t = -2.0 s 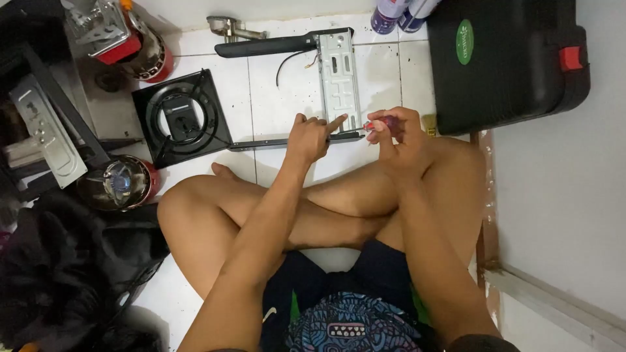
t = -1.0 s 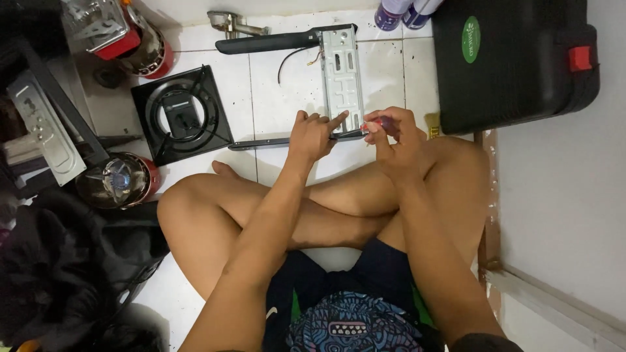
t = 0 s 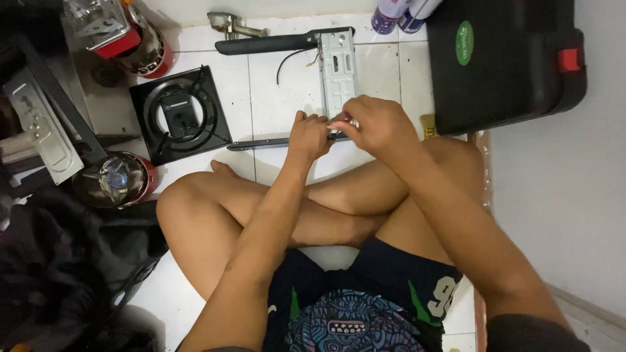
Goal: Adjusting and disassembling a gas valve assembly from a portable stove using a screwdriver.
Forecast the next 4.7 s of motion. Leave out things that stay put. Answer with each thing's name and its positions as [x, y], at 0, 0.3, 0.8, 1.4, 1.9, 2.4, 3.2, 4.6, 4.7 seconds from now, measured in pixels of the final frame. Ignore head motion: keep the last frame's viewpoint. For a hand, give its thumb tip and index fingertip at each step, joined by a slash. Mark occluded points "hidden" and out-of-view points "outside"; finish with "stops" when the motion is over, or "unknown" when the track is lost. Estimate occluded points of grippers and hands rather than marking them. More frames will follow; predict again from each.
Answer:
left hand: [329, 140]/[330, 127] [329, 137]/[327, 130] [329, 140]/[341, 114] [332, 140]/[339, 122] [326, 135]/[320, 128] [328, 140]/[326, 131] stops
right hand: [336, 119]/[347, 115] [324, 100]/[346, 118] [351, 102]/[329, 92] [359, 85]/[338, 110] [327, 118]/[312, 118] [334, 109]/[327, 111] [329, 95]/[353, 117] [337, 114]/[355, 120] [334, 111]/[359, 118]

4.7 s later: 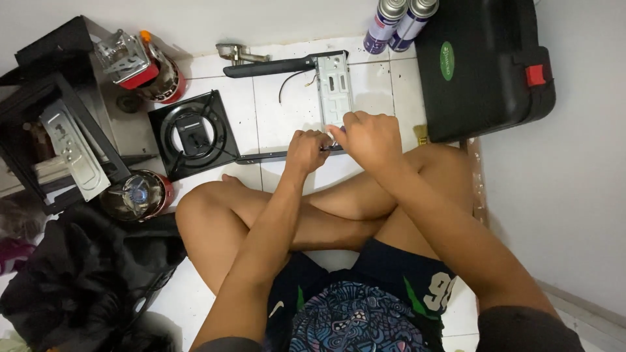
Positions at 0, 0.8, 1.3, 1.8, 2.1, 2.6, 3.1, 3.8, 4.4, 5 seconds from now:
red-handled screwdriver: [335, 139] [338, 138] [340, 137] [341, 132] [341, 132] [340, 131] [339, 131] [337, 125] [337, 138] [339, 132]
left hand: [328, 153]/[327, 146] [331, 149]/[330, 146] [327, 151]/[335, 133] [328, 151]/[332, 141] [329, 149]/[331, 142] [329, 150]/[327, 143] [328, 151]/[335, 136] [330, 150]/[331, 142] [329, 152]/[333, 139] [330, 151]/[336, 136]
right hand: [331, 126]/[354, 132] [329, 128]/[328, 121] [343, 134]/[336, 128] [335, 124]/[355, 129] [334, 116]/[354, 134] [329, 130]/[319, 139] [353, 113]/[330, 116] [326, 123]/[334, 123] [332, 125]/[333, 135] [342, 124]/[331, 128]

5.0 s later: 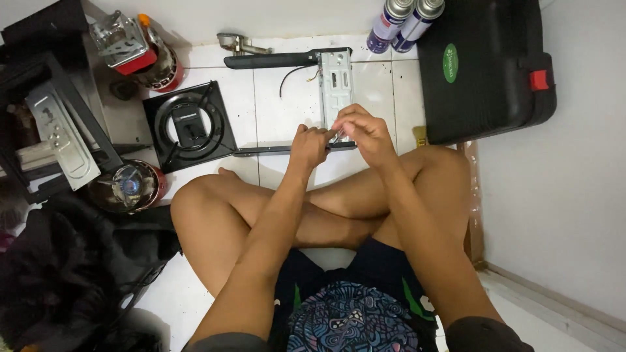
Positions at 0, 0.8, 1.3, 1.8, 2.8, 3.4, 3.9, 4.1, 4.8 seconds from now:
left hand: [326, 150]/[332, 135] [325, 149]/[328, 139] [327, 151]/[327, 140] [325, 150]/[323, 149] [329, 152]/[333, 137] [328, 149]/[330, 142] [330, 152]/[337, 129] [330, 151]/[335, 135] [333, 153]/[339, 128]
right hand: [345, 124]/[332, 127] [332, 115]/[349, 130] [337, 127]/[344, 125] [341, 130]/[340, 129] [343, 125]/[349, 135] [340, 128]/[344, 133] [357, 139]/[350, 125] [346, 134]/[348, 137] [353, 124]/[351, 128]

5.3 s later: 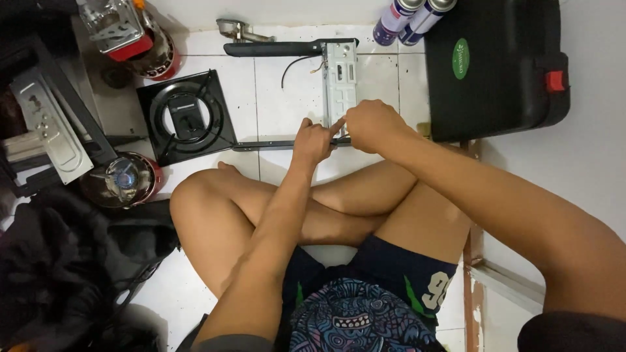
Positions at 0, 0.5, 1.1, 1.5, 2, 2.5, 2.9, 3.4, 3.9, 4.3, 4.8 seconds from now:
red-handled screwdriver: hidden hidden [367, 127] [406, 141] [410, 149] [407, 149] [405, 145] [392, 139] [388, 140] [388, 134] [390, 134]
left hand: [332, 146]/[341, 119] [333, 146]/[340, 121] [334, 144]/[341, 119] [335, 138]/[330, 138] [343, 137]/[334, 129] [339, 147]/[353, 116] [348, 144]/[356, 120] [348, 145]/[355, 122] [349, 147]/[355, 123] [344, 149]/[360, 120] [342, 148]/[360, 123]
right hand: [359, 127]/[365, 136] [364, 126]/[357, 124] [376, 117]/[382, 118] [417, 144]/[422, 142] [423, 159]/[425, 148] [417, 159]/[419, 151] [413, 150]/[416, 145] [397, 141]/[404, 137] [394, 139]/[399, 137] [394, 132]/[399, 131] [397, 133]/[401, 131]

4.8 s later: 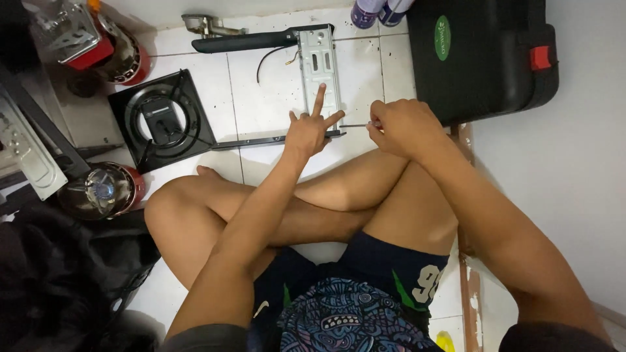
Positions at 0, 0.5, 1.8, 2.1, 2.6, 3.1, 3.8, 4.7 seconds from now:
red-handled screwdriver: [368, 125] [366, 131] hidden hidden hidden hidden hidden [342, 128]
right hand: [374, 123]/[380, 121] [373, 128]/[377, 126] [349, 127]/[350, 131] [353, 113]/[355, 98] [360, 125]/[355, 122] [365, 133]/[352, 113] [363, 127]/[355, 121] [361, 118]/[359, 118]

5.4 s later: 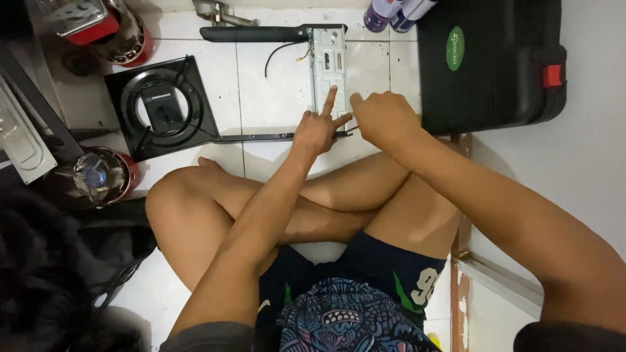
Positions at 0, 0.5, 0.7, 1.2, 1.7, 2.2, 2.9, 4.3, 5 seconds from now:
red-handled screwdriver: [355, 127] [419, 97] [423, 115] [360, 88] [367, 56] [300, 166] [464, 105] [415, 148] [418, 137]
metal stove frame with gas valve and black side panels: [330, 79] [329, 78] [333, 79] [335, 82] [336, 47] [300, 79] [303, 106] [302, 126] [297, 126]
left hand: [332, 138]/[349, 115] [337, 135]/[350, 109] [342, 136]/[352, 107] [347, 139]/[354, 109] [336, 95]/[308, 75] [292, 109]/[305, 99] [287, 123]/[295, 96] [371, 136]/[369, 103] [363, 114]/[367, 98]
right hand: [371, 110]/[366, 100] [421, 104]/[427, 113] [412, 117]/[413, 123] [337, 90]/[352, 93] [343, 73]/[360, 80] [345, 125]/[341, 131] [382, 152]/[409, 138] [362, 132]/[391, 131] [359, 130]/[388, 126]

